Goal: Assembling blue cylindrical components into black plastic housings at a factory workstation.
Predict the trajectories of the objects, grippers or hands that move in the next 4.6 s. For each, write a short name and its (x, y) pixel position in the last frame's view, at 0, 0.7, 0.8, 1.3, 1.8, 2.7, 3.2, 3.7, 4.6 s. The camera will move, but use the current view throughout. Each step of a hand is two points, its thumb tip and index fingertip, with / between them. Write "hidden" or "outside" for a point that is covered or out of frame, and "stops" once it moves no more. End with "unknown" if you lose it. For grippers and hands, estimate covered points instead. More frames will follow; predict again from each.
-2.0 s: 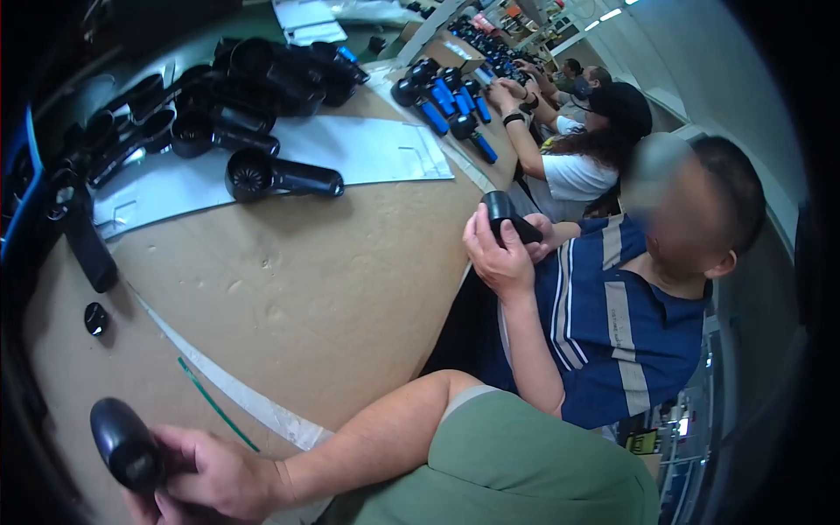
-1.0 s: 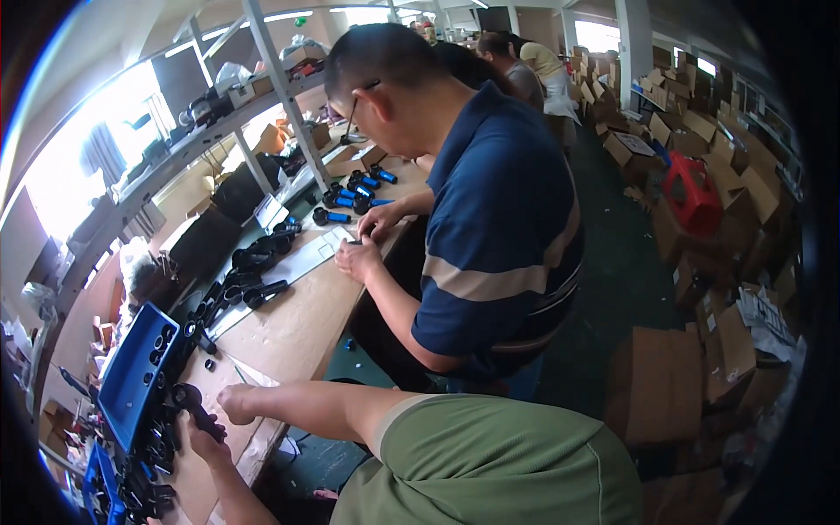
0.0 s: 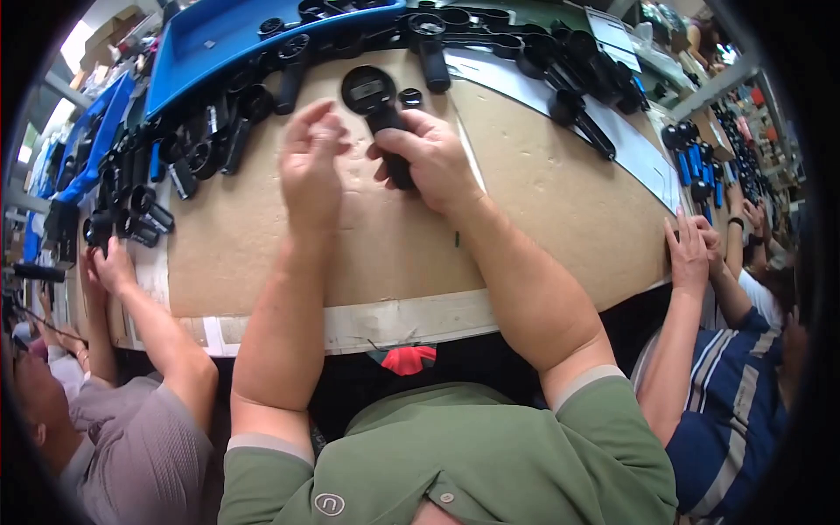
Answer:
black plastic fan housing: (383, 121) (303, 171) (302, 169) (296, 172) (287, 173) (355, 164) (362, 160) (348, 162) (350, 182)
left hand: (329, 124)/(331, 103) (260, 139)/(293, 129) (261, 135)/(295, 127) (271, 132)/(295, 130) (270, 134)/(285, 135) (333, 115)/(355, 136) (333, 123)/(357, 136) (317, 125)/(343, 132) (328, 139)/(360, 145)
right hand: (382, 134)/(375, 130) (336, 231)/(332, 214) (331, 224)/(327, 209) (341, 206)/(344, 193) (331, 203)/(332, 193) (385, 178)/(384, 165) (381, 175)/(388, 168) (373, 162)/(380, 158) (377, 230)/(386, 217)

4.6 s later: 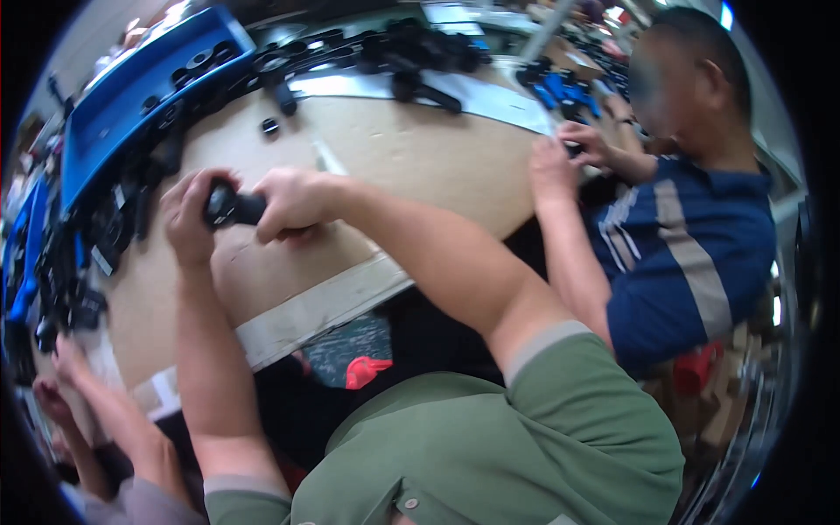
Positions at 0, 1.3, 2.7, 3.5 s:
black plastic fan housing: (234, 206) (249, 184) (250, 183) (235, 206)
left hand: (207, 175)/(234, 173) (203, 147)/(222, 144) (207, 162)/(216, 153) (184, 166)/(200, 166)
right hand: (268, 241)/(273, 230) (251, 181)/(256, 194) (246, 195)/(250, 197) (245, 213)/(227, 209)

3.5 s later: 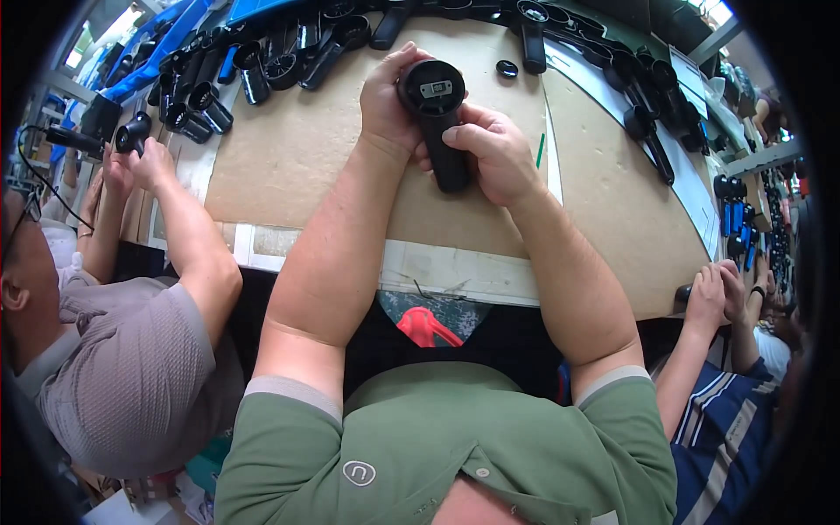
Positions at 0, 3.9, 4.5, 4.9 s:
black plastic fan housing: (440, 121) (437, 123) (421, 97) (468, 70)
right hand: (449, 135)/(428, 118) (439, 134)/(426, 122) (442, 125)/(435, 128) (472, 110)/(468, 110)

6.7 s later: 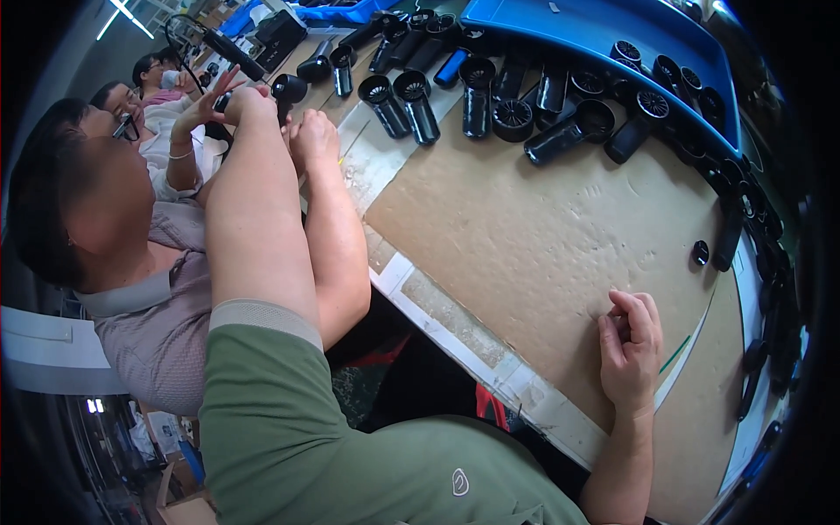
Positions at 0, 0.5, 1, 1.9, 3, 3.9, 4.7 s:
left hand: (235, 97)/(232, 91) (288, 64)/(289, 60) unknown
right hand: (607, 322)/(609, 298) (598, 312)/(601, 296) (600, 299)/(600, 286) (606, 278)/(599, 265) (606, 325)/(607, 313) (653, 363)/(667, 334) (657, 368)/(668, 344)

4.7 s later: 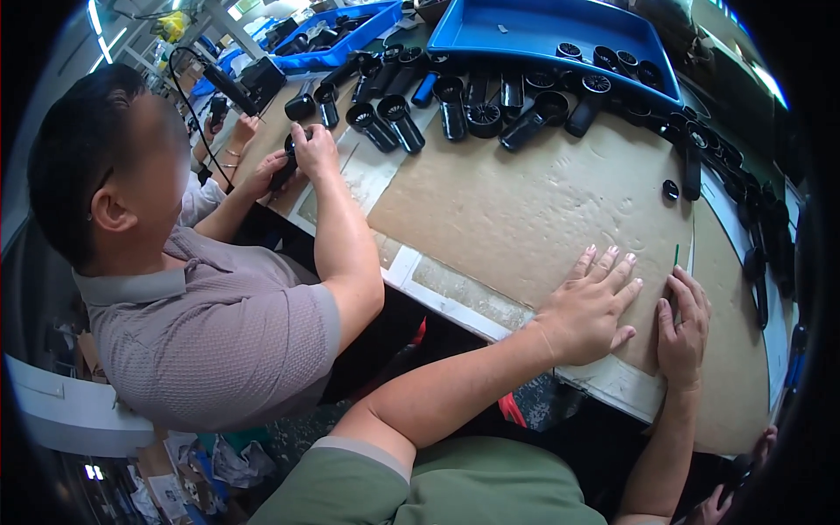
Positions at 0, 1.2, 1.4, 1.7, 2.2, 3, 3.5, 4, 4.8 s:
thin green strip: (676, 261) (700, 286) (700, 301) stops
left hand: (629, 327)/(633, 276) (604, 318)/(616, 274) (598, 316)/(612, 275) (592, 318)/(608, 277) (583, 321)/(602, 282) (583, 319)/(596, 278) (577, 319)/(593, 276) (552, 301)/(572, 268) (584, 327)/(602, 286)
right hand: (666, 306)/(669, 281) (703, 296)/(700, 289) (736, 282)/(733, 279) (782, 303)/(778, 302) unknown

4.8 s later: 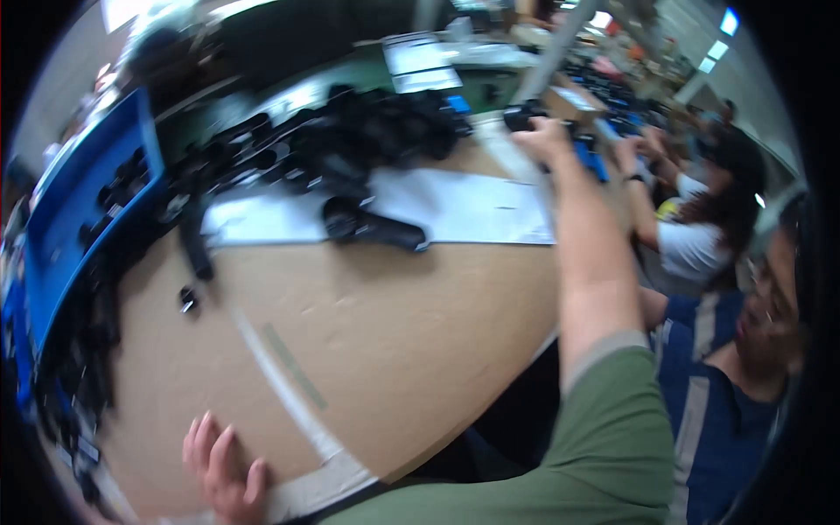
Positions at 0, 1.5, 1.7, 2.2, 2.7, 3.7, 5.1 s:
bunch of black housings with blue cylinders: (529, 122) (108, 429) (123, 430) stops
bunch of black housings with blue cylinders: (569, 146) (569, 146) (569, 146) (569, 146) (569, 146) (535, 128) (491, 117)
left hand: (260, 464)/(232, 432) (254, 496)/(237, 483) (250, 495)/(234, 480) (241, 491)/(226, 476) (227, 492)/(217, 482) (226, 506)/(214, 493) (242, 495)/(229, 480)
right hand: (516, 137)/(525, 130) (145, 456)/(128, 424) (119, 405)/(104, 362) (506, 129)/(510, 131) (588, 204)/(596, 198) (523, 146)/(534, 143) (466, 145)/(478, 126)

